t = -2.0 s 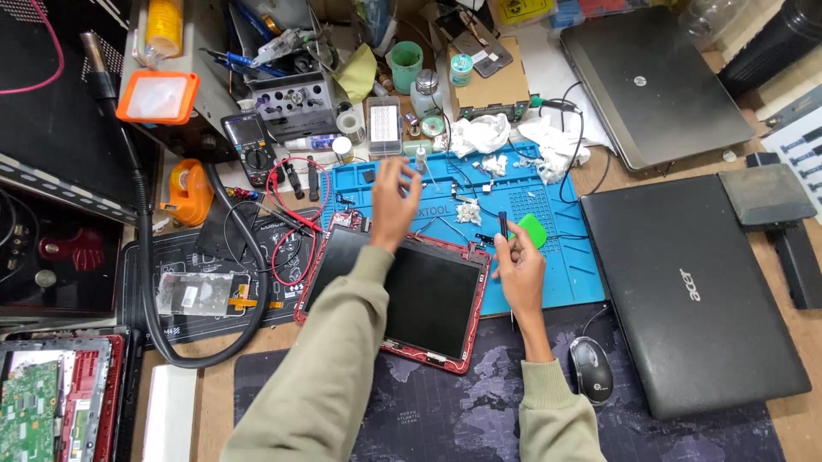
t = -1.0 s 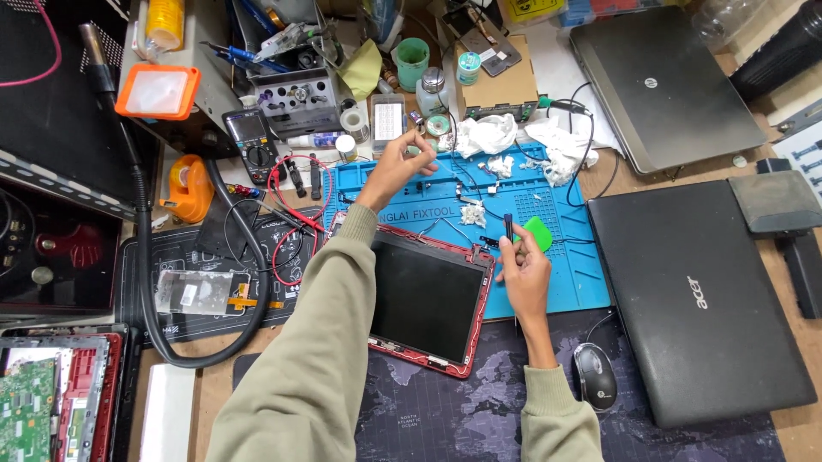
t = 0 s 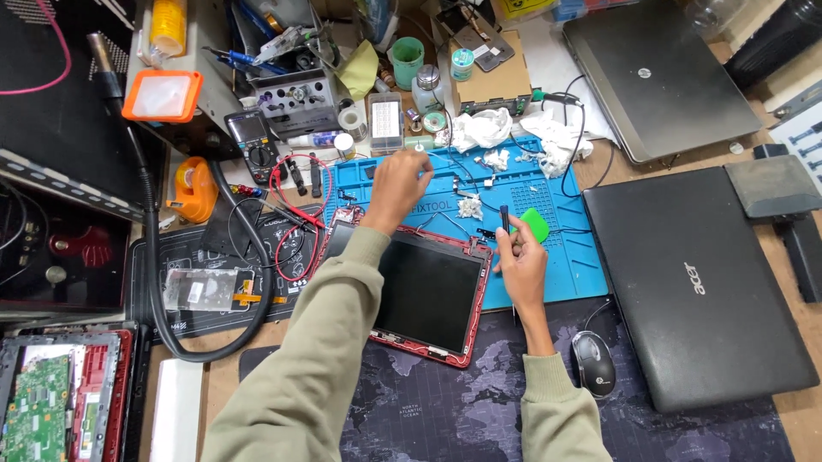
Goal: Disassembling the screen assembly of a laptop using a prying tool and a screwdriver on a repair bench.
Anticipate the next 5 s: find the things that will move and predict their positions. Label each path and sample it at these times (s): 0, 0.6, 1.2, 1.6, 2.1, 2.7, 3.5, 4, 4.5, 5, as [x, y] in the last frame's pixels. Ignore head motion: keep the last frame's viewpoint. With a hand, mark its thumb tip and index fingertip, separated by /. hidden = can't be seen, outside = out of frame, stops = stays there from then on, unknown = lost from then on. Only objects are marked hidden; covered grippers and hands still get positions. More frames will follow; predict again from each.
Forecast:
dark-handled precision screwdriver: [509, 245] [509, 246] [484, 262] [360, 269] [305, 226] stops
left hand: [427, 173]/[429, 173] [413, 196]/[419, 193] [431, 310]/[430, 286] [350, 284]/[358, 288] [293, 275]/[307, 276] stops
right hand: [502, 232]/[503, 217] [502, 233]/[503, 217] [501, 234]/[505, 226] [416, 247]/[410, 234] [434, 193]/[428, 181] [443, 199]/[426, 187] [446, 194]/[431, 181] [440, 197]/[423, 189] stops

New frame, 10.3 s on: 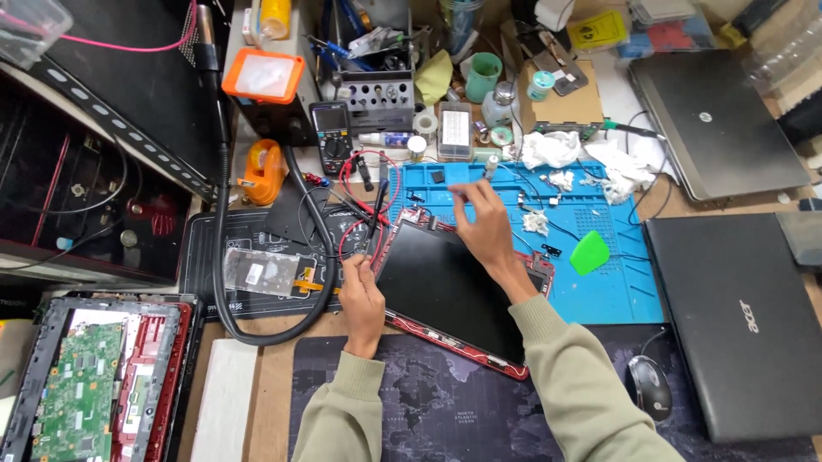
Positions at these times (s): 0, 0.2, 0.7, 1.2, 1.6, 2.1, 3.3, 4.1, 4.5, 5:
dark-handled precision screwdriver: [376, 214] [365, 217] [360, 225] [356, 223] [364, 216] [356, 163] [363, 167] stops
black tweezers: hidden hidden hidden [447, 145] [515, 215] [538, 198] [532, 204] [535, 194] [528, 184] [529, 183]
left hand: [363, 265]/[370, 259] [362, 267]/[366, 258] [362, 272]/[362, 264] [357, 269]/[361, 260] [356, 264]/[362, 258] [346, 206]/[354, 204] [351, 211]/[358, 208] stops
right hand: [455, 196]/[445, 192] [401, 146]/[400, 137] [359, 101]/[361, 103] [438, 138]/[439, 135] [521, 207]/[512, 191] [519, 196]/[513, 193] [519, 201]/[515, 200] [529, 190]/[524, 191] [523, 183]/[518, 185] [524, 181]/[519, 184]

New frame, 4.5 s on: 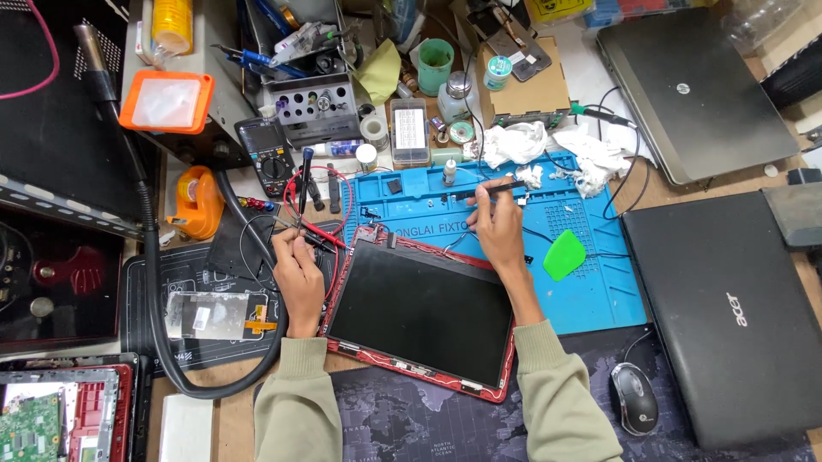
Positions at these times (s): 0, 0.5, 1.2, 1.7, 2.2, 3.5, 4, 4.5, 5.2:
black tweezers: [489, 190] [491, 188] [496, 190] [498, 189] [497, 189] [476, 230] stops
right hand: [483, 189]/[480, 191] [484, 188]/[481, 189] [489, 188]/[486, 192] [489, 187]/[486, 190] [489, 188]/[485, 191] [470, 225]/[473, 228] [476, 225]/[478, 230] [476, 226]/[479, 230] [470, 224]/[472, 227]

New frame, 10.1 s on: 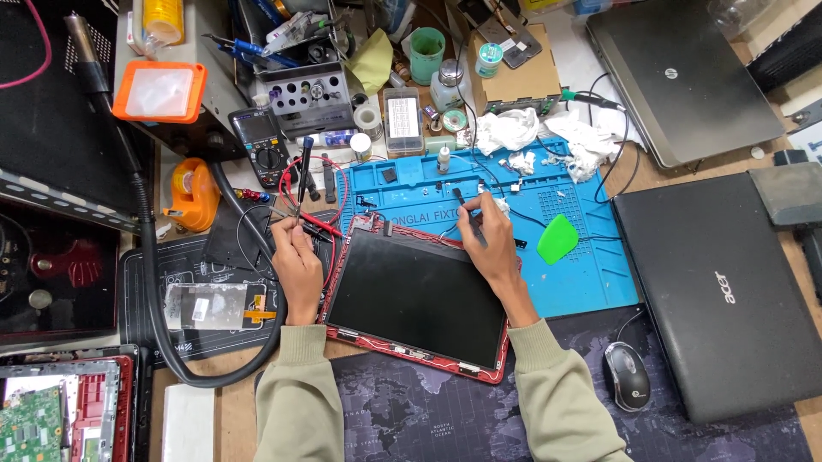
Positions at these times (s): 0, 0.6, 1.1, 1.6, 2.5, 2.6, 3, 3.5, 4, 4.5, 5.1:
dark-handled precision screwdriver: [303, 177] [303, 177] [302, 176] [302, 177] [303, 176] [303, 175] [303, 176] [304, 175] [302, 177] [309, 190] [284, 225]
black tweezers: [469, 214] [464, 215] [466, 210] [467, 211] [475, 215] [475, 215] [476, 213] [476, 211] [477, 226] [467, 233] [569, 227]
left hand: [295, 231]/[303, 226] [295, 232]/[303, 225] [294, 230]/[302, 225] [294, 231]/[303, 225] [295, 231]/[302, 225] [295, 231]/[304, 225] [294, 230]/[303, 225] [295, 231]/[303, 226] [294, 230]/[303, 225] [295, 242]/[305, 236] [283, 283]/[287, 273]
right hand: [463, 209]/[463, 211] [457, 210]/[458, 213] [460, 206]/[461, 211] [463, 207]/[463, 210] [471, 208]/[472, 209] [470, 208]/[473, 210] [471, 207]/[472, 209] [471, 206]/[472, 209] [469, 207]/[470, 210] [457, 217]/[452, 213] [564, 229]/[544, 227]

